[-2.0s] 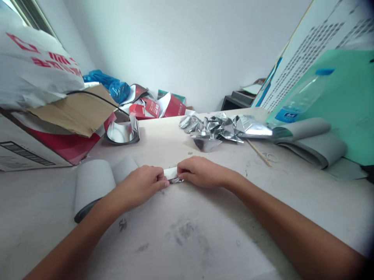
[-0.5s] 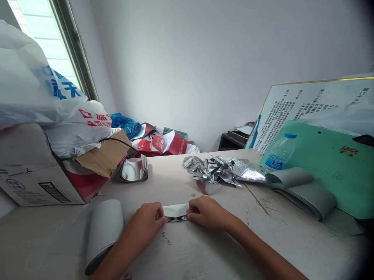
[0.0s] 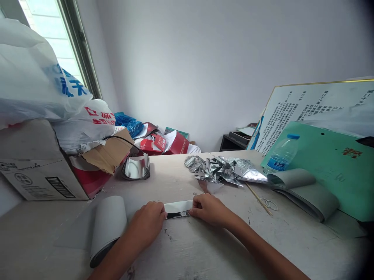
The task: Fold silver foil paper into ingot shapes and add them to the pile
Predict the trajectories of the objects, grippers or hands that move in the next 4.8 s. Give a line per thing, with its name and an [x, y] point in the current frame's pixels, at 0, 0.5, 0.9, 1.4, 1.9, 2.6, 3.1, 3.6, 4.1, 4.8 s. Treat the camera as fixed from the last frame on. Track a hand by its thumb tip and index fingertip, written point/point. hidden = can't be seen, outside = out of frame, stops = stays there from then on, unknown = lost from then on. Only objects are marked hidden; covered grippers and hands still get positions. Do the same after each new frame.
folded silver foil paper strip: [178, 209] [179, 211] [180, 216] [183, 214] [181, 223] [181, 225] [181, 230] stops
left hand: [162, 211]/[162, 218] [163, 216]/[162, 224] [164, 222]/[165, 228] [165, 229]/[185, 225] [177, 239]/[183, 232] [178, 243]/[182, 237] [182, 249]/[181, 237] [183, 251]/[179, 237] [184, 253]/[176, 238] [180, 240]/[177, 238]
right hand: [191, 212]/[197, 214] [191, 213]/[197, 215] [193, 219]/[198, 218] [191, 212]/[196, 211] [188, 212]/[188, 211] [187, 212]/[187, 211] [185, 222]/[186, 213] [186, 234]/[186, 216] [186, 243]/[187, 219] [185, 240]/[186, 219]

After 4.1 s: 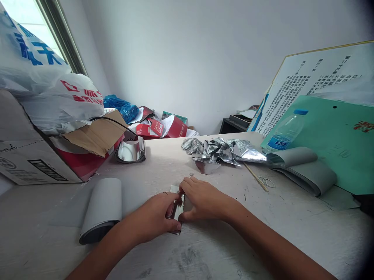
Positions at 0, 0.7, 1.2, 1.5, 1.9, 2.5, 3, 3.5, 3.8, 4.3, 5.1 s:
left hand: [179, 228]/[171, 215] [175, 216]/[172, 215] [172, 217]/[175, 211] [174, 216]/[177, 207] [173, 215]/[180, 208] [172, 214]/[184, 204] [173, 214]/[182, 211] [174, 204]/[181, 211] [177, 206]/[182, 206] [177, 214]/[183, 207] [179, 226]/[183, 210]
right hand: [181, 219]/[183, 198] [181, 216]/[182, 197] [186, 195]/[184, 193] [189, 194]/[184, 195] [184, 193]/[184, 193] [183, 194]/[186, 192] [183, 193]/[184, 189] [184, 191]/[185, 192] [186, 191]/[186, 192] [185, 192]/[184, 193] [186, 190]/[184, 189]

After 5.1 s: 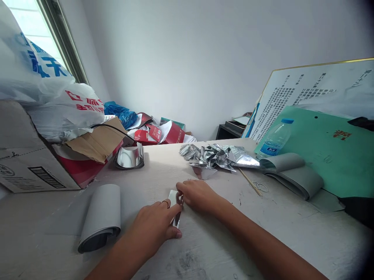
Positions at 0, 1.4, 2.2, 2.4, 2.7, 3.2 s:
folded silver foil paper strip: [176, 208] [169, 204] [173, 204] [173, 204] [174, 204] [170, 199]
left hand: [178, 232]/[181, 215] [165, 209]/[166, 212] [160, 210]/[167, 211] [160, 209]/[170, 208] [161, 211]/[170, 208] [159, 207]/[165, 210]
right hand: [184, 195]/[182, 194] [177, 211]/[176, 210] [184, 209]/[183, 209] [183, 211]/[184, 208] [185, 209]/[186, 208] [176, 221]/[174, 219]

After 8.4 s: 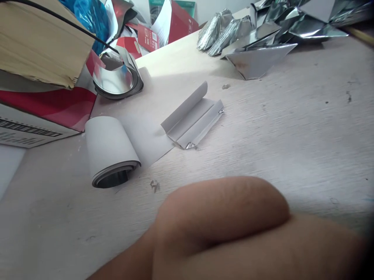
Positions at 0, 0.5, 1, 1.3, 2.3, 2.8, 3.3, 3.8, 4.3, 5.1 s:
folded silver foil paper strip: [193, 119] [193, 119] [193, 119] [193, 119] [206, 113] [205, 110] [205, 113] [202, 114] stops

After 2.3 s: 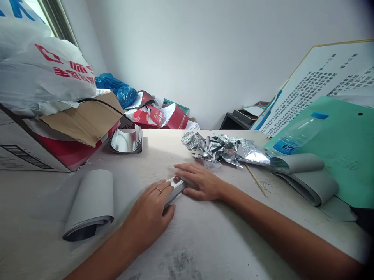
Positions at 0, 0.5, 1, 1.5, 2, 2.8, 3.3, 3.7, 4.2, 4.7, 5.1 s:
left hand: [169, 202]/[177, 185] [166, 193]/[175, 189] [162, 197]/[173, 189] [160, 193]/[170, 193] [164, 201]/[169, 203] [161, 201]/[164, 205] [163, 203]/[165, 205] [162, 203]/[167, 204] [161, 199]/[162, 206] [151, 190]/[161, 196] [156, 193]/[163, 198]
right hand: [184, 193]/[175, 177] [187, 173]/[180, 173] [187, 185]/[182, 181] [187, 185]/[180, 184] [192, 193]/[181, 194] [183, 192]/[184, 193] [183, 192]/[184, 193] [183, 192]/[180, 190] [183, 193]/[181, 192] [186, 193]/[177, 186] [183, 189]/[177, 188]

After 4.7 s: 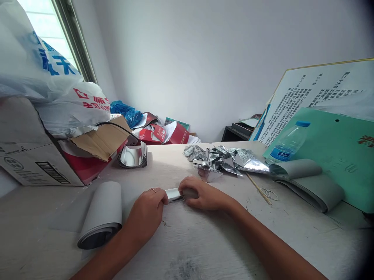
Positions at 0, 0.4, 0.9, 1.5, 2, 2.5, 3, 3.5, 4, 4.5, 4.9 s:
left hand: [156, 200]/[165, 206] [160, 203]/[167, 208] [161, 197]/[166, 202] [157, 194]/[162, 200] [157, 194]/[162, 200] [156, 197]/[162, 203] [156, 198]/[164, 204] [155, 198]/[165, 193] [153, 198]/[163, 196] [154, 197]/[161, 202] [153, 205]/[164, 209]
right hand: [189, 203]/[180, 195] [186, 199]/[180, 198] [187, 195]/[181, 194] [184, 189]/[182, 190] [186, 190]/[185, 194] [185, 191]/[185, 189] [183, 192]/[178, 191] [180, 202]/[179, 205] [181, 203]/[177, 204] [180, 203]/[178, 199] [180, 202]/[186, 193]

